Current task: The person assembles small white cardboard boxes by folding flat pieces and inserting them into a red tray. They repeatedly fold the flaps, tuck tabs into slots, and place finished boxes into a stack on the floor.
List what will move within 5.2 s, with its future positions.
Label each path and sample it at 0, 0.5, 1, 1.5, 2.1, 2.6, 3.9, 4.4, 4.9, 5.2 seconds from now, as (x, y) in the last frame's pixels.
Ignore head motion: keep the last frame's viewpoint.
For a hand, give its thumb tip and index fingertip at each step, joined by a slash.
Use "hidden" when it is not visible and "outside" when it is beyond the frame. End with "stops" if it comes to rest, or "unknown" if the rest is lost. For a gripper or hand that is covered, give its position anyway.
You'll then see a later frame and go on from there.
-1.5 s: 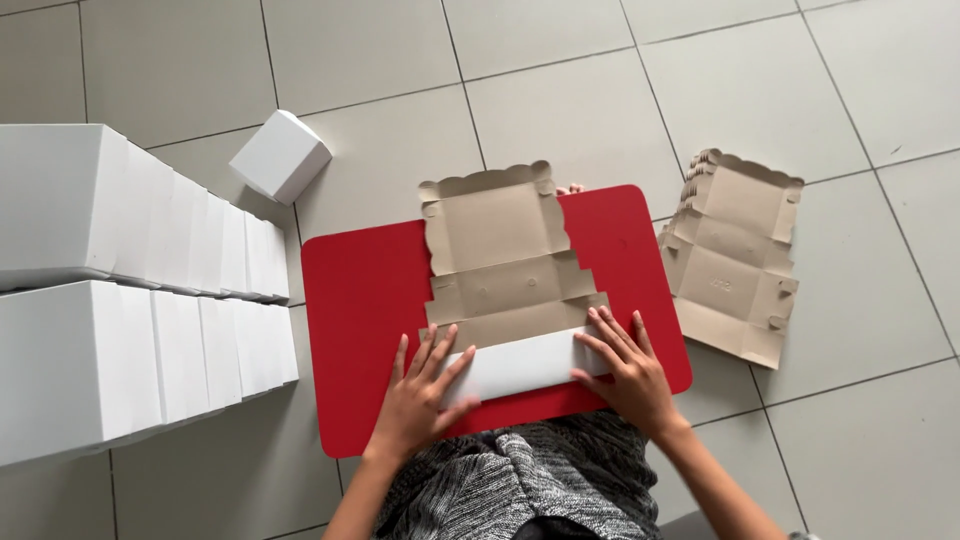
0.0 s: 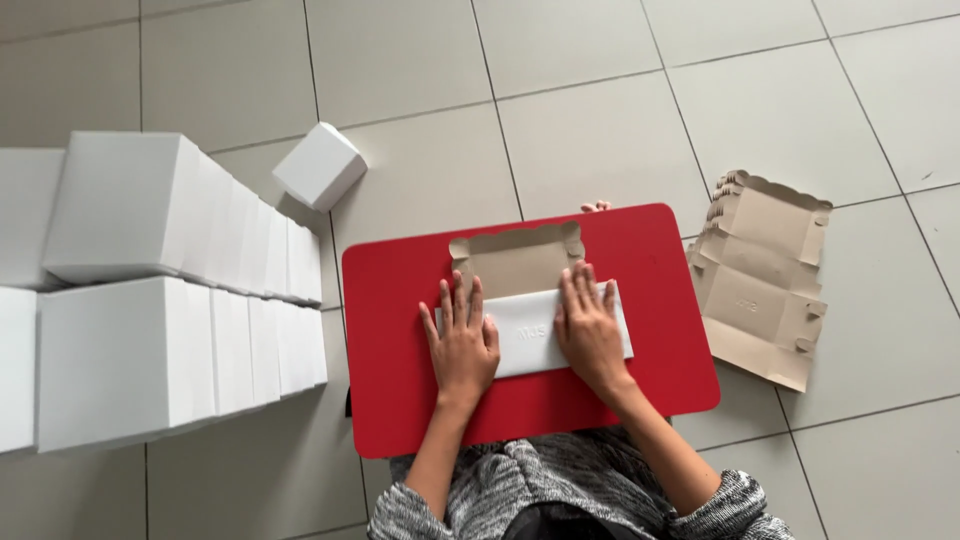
white foldable cardboard box: (525, 307) (530, 311) (528, 320) (525, 318) (520, 318) (522, 316) (499, 342) (490, 356) (487, 348) (486, 344)
left hand: (487, 324)/(476, 281) (487, 320)/(476, 279) (511, 296)/(501, 256) (503, 294)/(484, 258) (473, 295)/(460, 258) (482, 285)/(471, 253) (557, 357)/(554, 344) (544, 362)/(545, 355) (541, 366)/(542, 345) (536, 366)/(537, 339)
right hand: (559, 311)/(557, 274) (509, 258)/(510, 232) (527, 287)/(523, 255) (542, 290)/(542, 255) (559, 285)/(557, 248) (546, 285)/(544, 250) (574, 341)/(580, 346) (567, 356)/(570, 366) (559, 354)/(561, 368) (557, 366)/(551, 367)

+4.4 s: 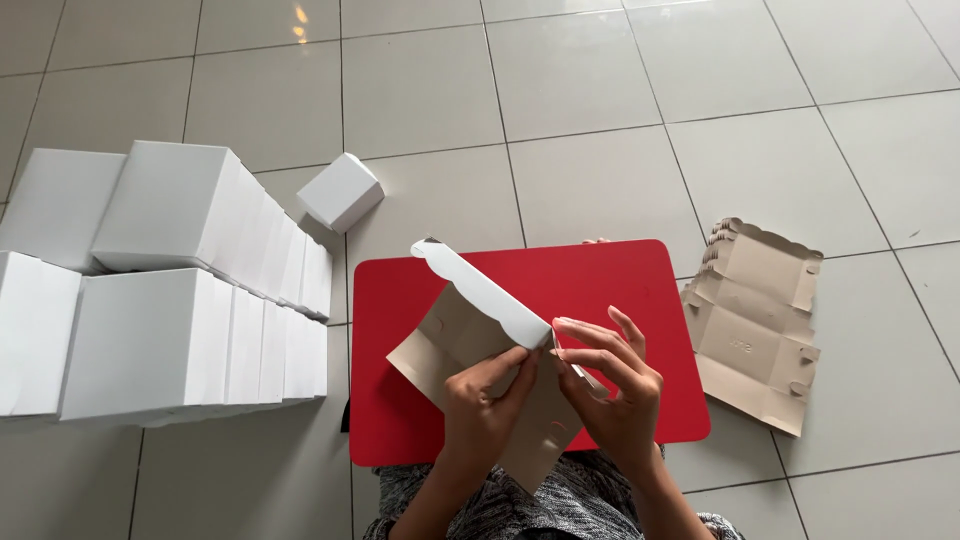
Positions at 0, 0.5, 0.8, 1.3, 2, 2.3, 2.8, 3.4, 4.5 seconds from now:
white foldable cardboard box: (487, 353) (485, 347) (484, 342) (492, 334) (551, 312) (543, 332) (534, 330) (540, 330) (506, 313)
left hand: (536, 361)/(538, 356) (534, 368)/(536, 349) (529, 365)/(531, 342) (532, 355)/(534, 359) (446, 343)/(466, 356) (500, 374)/(494, 312) (547, 383)/(548, 363) (557, 416)/(562, 369) (513, 440)/(496, 388)
right hand: (557, 356)/(560, 364) (551, 353)/(551, 365) (547, 364)/(542, 364) (546, 362)/(574, 363) (646, 311)/(640, 309) (599, 346)/(597, 341) (580, 368)/(587, 374) (580, 374)/(586, 386) (518, 409)/(515, 375)

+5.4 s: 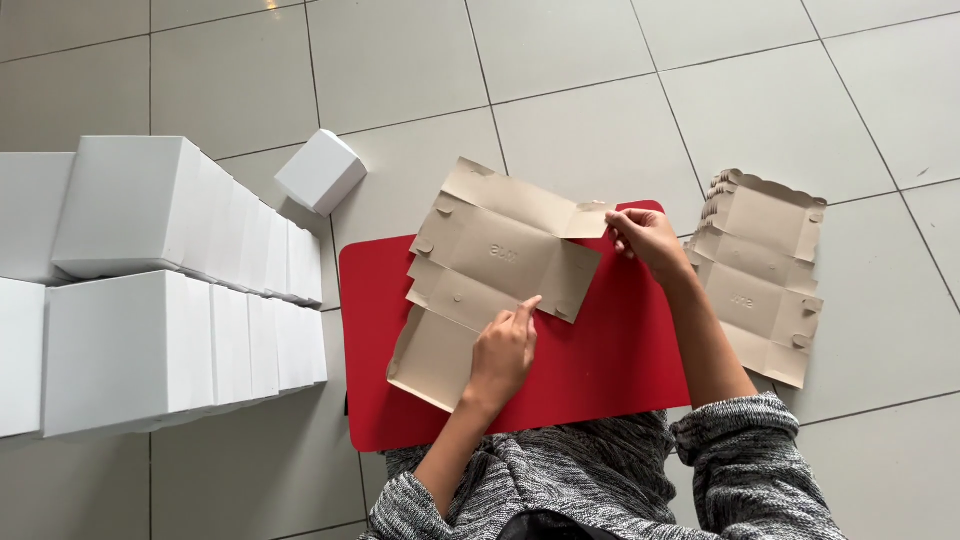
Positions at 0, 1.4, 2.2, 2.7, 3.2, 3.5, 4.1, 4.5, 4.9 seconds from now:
white foldable cardboard box: (487, 278) (472, 291) (490, 290) (500, 289) (488, 292) (485, 294) (479, 302) (490, 293) (492, 288)
left hand: (527, 327)/(536, 299) (510, 334)/(507, 330) (518, 342)/(521, 343) (525, 344)/(530, 343) (523, 341)/(523, 337) (523, 344)/(524, 340) (545, 353)/(539, 332) (537, 351)/(540, 339) (526, 356)/(538, 337)
right hand: (609, 215)/(606, 228) (567, 346)/(583, 332) (543, 354)/(556, 356) (547, 347)/(557, 361) (545, 345)/(555, 361) (542, 347)/(552, 358) (540, 344)/(550, 342) (546, 339)/(564, 337) (567, 305)/(573, 321)

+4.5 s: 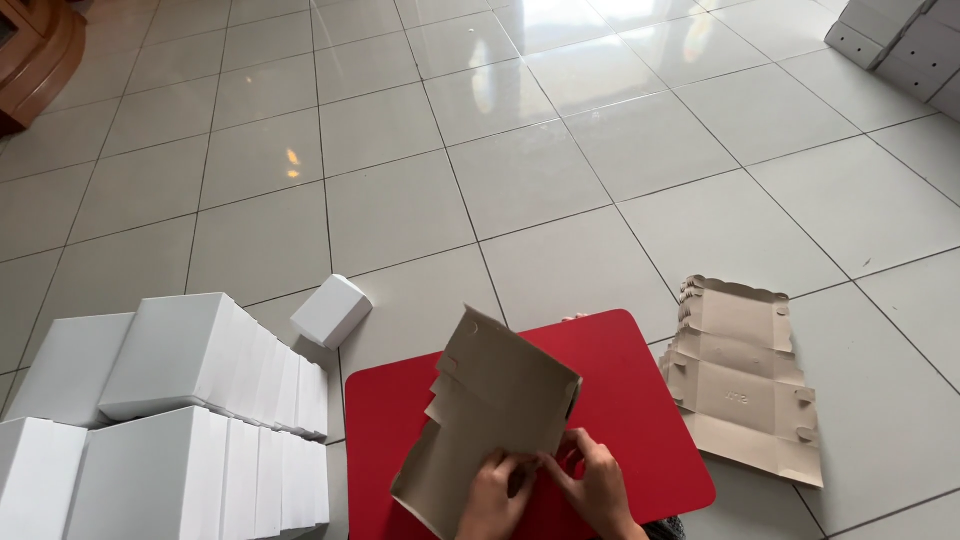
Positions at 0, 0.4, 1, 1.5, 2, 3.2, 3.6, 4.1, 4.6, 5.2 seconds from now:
white foldable cardboard box: (483, 417) (485, 412) (452, 438) (451, 428) (442, 431) (424, 420) (522, 454) (535, 449) (523, 446) (504, 445)
left hand: (534, 474)/(536, 460) (526, 481)/(536, 459) (516, 463)/(517, 465) (513, 467)/(510, 457) (505, 456)/(500, 439) (480, 466)/(491, 442) (536, 489)/(560, 465) (564, 485)/(556, 492) (500, 409)/(534, 416) (513, 429)/(520, 414)
right hand: (541, 459)/(559, 455) (556, 422)/(564, 438) (536, 467)/(538, 463) (531, 463)/(533, 457) (521, 449)/(523, 446) (570, 505)/(538, 416) (615, 514)/(567, 402) (596, 434)/(590, 404) (576, 434)/(568, 404) (514, 490)/(519, 419)

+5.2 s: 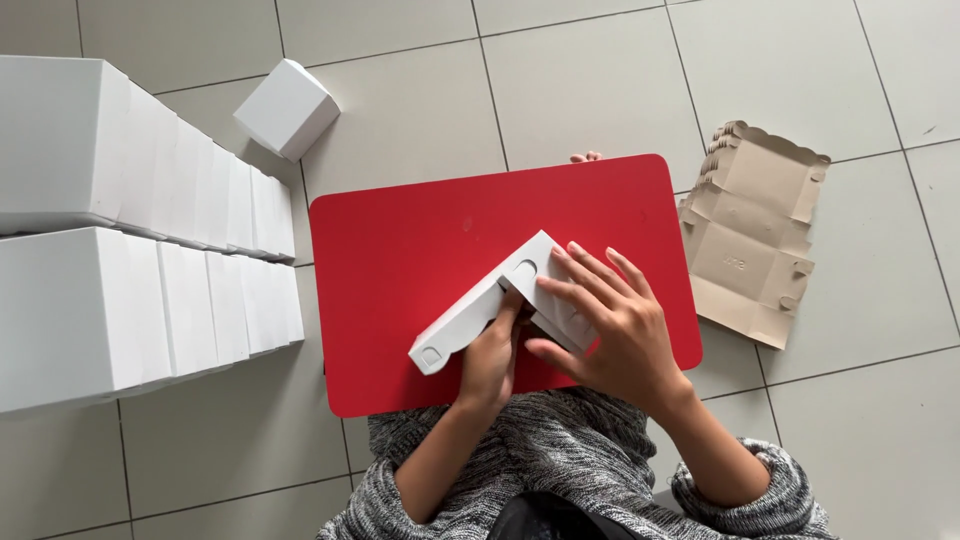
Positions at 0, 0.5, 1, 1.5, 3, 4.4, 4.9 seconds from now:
white foldable cardboard box: (513, 305) (504, 315) (504, 314) (506, 314) (522, 303) (535, 304) (525, 301)
left hand: (524, 287)/(532, 269) (519, 315)/(531, 314) (518, 302)/(522, 297) (526, 302)/(527, 292) (581, 339)/(572, 321) (577, 326)/(572, 302) (567, 323)/(573, 294)
right hand: (523, 356)/(538, 281) (535, 303)/(546, 301) (538, 299)/(542, 301) (543, 304)/(550, 308) (551, 299)/(552, 288) (587, 317)/(593, 323) (580, 330)/(583, 326)

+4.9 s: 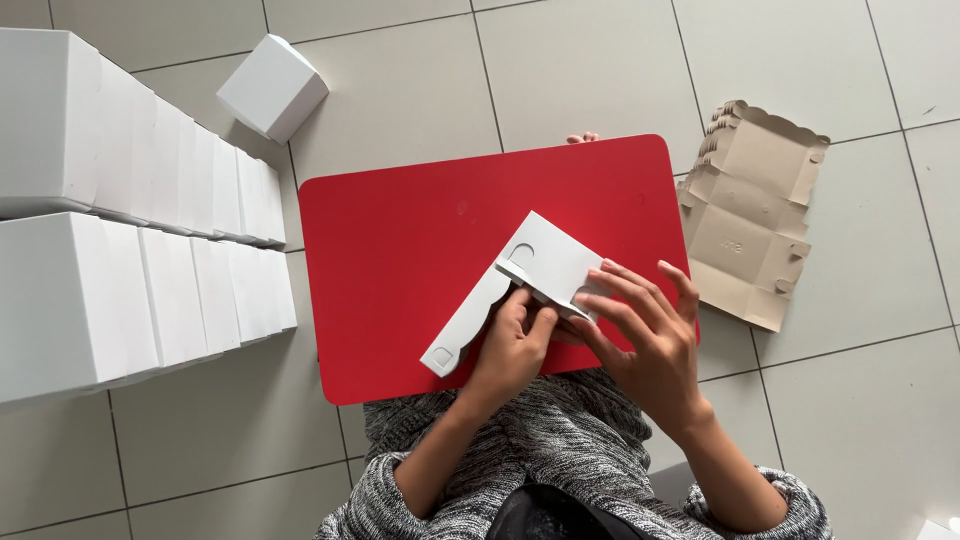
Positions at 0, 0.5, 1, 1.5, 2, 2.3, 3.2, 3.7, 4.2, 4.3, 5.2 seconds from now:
white foldable cardboard box: (518, 288) (529, 267) (540, 337) (527, 330) (529, 348) (532, 354) (503, 300) (499, 273) (732, 257) (841, 236) (895, 207)
left hand: (561, 310)/(566, 281) (552, 416)/(566, 345) (405, 300)/(454, 274) (496, 310)/(483, 253) (503, 335)/(482, 251) (522, 350)/(498, 258) (473, 300)/(420, 260) (483, 333)/(432, 296) (751, 388)/(674, 261) (853, 386)/(784, 239) (851, 367)/(859, 246)
right hand: (574, 317)/(577, 313) (596, 297)/(604, 258) (621, 251)/(607, 262) (542, 378)/(541, 279) (546, 432)/(565, 275) (547, 421)/(559, 295) (565, 298)/(557, 279) (562, 265)/(560, 255) (797, 279)/(774, 264) (926, 271)/(893, 242) outside

